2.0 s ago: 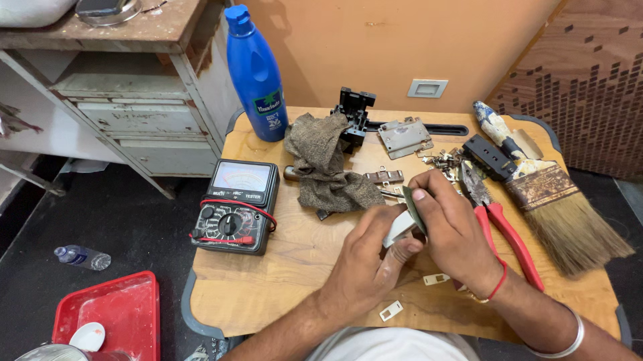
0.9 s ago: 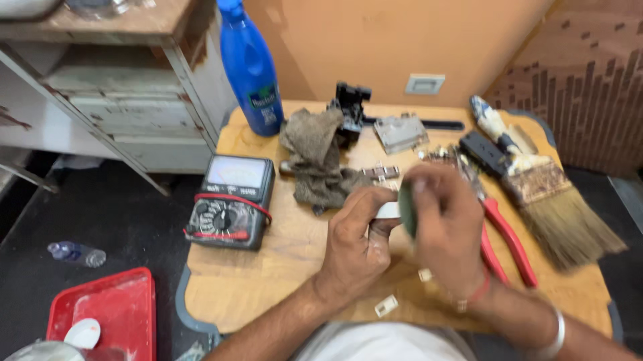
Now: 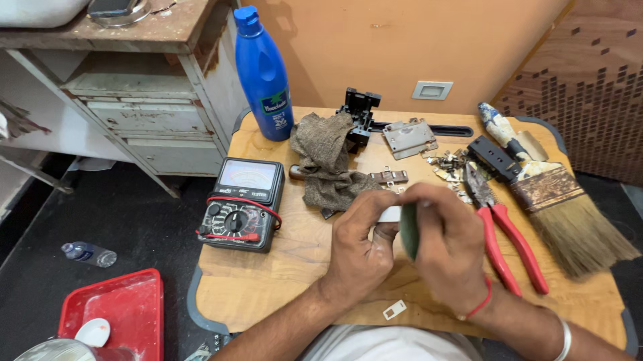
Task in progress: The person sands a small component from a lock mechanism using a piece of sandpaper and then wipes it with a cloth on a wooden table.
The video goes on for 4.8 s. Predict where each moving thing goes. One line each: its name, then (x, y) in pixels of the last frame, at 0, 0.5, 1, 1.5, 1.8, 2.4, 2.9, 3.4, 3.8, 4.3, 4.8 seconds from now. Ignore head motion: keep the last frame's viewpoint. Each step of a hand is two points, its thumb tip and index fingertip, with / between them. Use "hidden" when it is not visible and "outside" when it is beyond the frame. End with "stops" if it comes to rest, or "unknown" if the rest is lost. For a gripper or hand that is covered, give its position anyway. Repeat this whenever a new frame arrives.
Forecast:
small white plastic component: (390, 215) (390, 219) (393, 221) (393, 219) (398, 219) (415, 210) (411, 195) (413, 197) (425, 202) (426, 207) (416, 206)
green piece of sandpaper: (409, 230) (410, 228) (412, 222) (413, 220) (419, 220) (434, 211) (425, 221) (425, 217) (441, 190) (446, 191) (429, 212)
left hand: (391, 222)/(401, 201) (392, 225)/(398, 207) (398, 226)/(403, 210) (402, 225)/(404, 204) (401, 225)/(407, 202) (418, 219)/(424, 199) (412, 203)/(423, 183) (414, 203)/(427, 182) (420, 210)/(430, 192) (426, 212)/(432, 198) (415, 215)/(428, 195)
right hand: (431, 199)/(416, 192) (428, 195)/(413, 192) (428, 197)/(414, 192) (427, 190)/(413, 185) (415, 194)/(416, 185) (437, 182)/(434, 178) (433, 175)/(433, 170) (437, 169)/(436, 166) (441, 167)/(440, 168) (444, 169)/(446, 169) (440, 181)/(444, 178)

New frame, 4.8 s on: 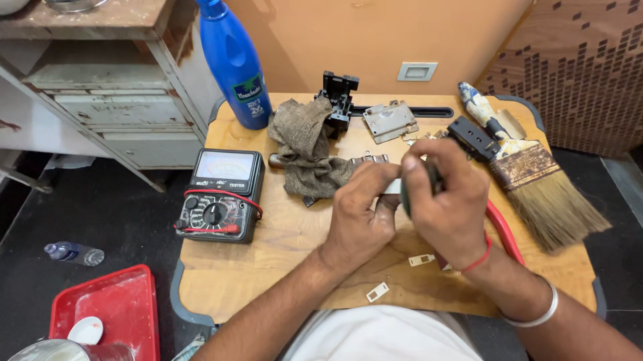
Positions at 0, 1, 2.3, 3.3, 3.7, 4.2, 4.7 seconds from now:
small white plastic component: (393, 188) (402, 193) (401, 196) (399, 194) (393, 191) (405, 200) (400, 193)
green piece of sandpaper: (406, 193) (417, 185) (419, 195) (417, 190) (410, 192) (416, 187) (417, 187)
left hand: (392, 196)/(403, 175) (398, 198)/(406, 180) (397, 203)/(405, 185) (403, 200)/(404, 185) (397, 196)/(400, 179) (404, 205)/(411, 191) (403, 200)/(405, 185)

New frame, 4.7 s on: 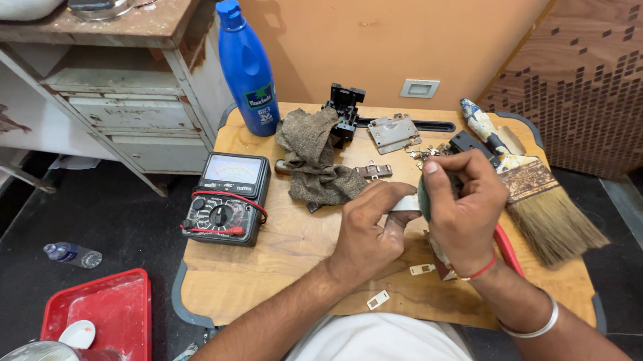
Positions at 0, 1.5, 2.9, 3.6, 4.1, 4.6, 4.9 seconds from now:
small white plastic component: (407, 204) (397, 202) (405, 211) (411, 217) stops
green piece of sandpaper: (423, 199) (410, 204) (417, 202) (420, 207) (414, 213) (416, 200) (416, 204)
left hand: (410, 210)/(413, 196) (392, 212)/(404, 190) (410, 218)/(402, 191) (422, 226)/(417, 207) (421, 216)/(413, 207) (414, 227)/(411, 211) (416, 226)/(409, 212)
right hand: (431, 168)/(434, 170) (415, 173)/(420, 177) (421, 182)/(422, 180) (428, 177)/(432, 184) (422, 184)/(430, 190) (421, 178)/(435, 189) (419, 180)/(433, 191)

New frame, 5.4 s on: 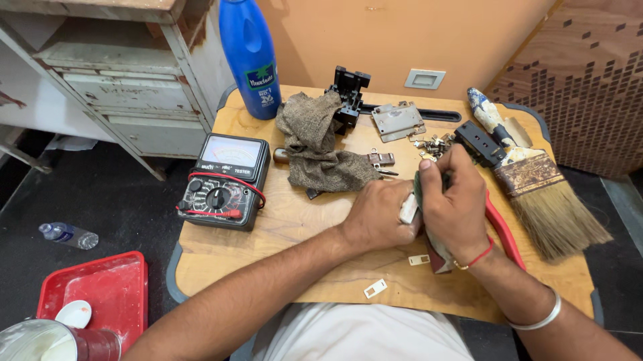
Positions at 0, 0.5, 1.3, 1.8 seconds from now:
green piece of sandpaper: (418, 190) (411, 204) (416, 190) (413, 214)
right hand: (422, 168)/(434, 182) (419, 177)/(432, 188) (423, 165)/(435, 180) (414, 185)/(428, 195)

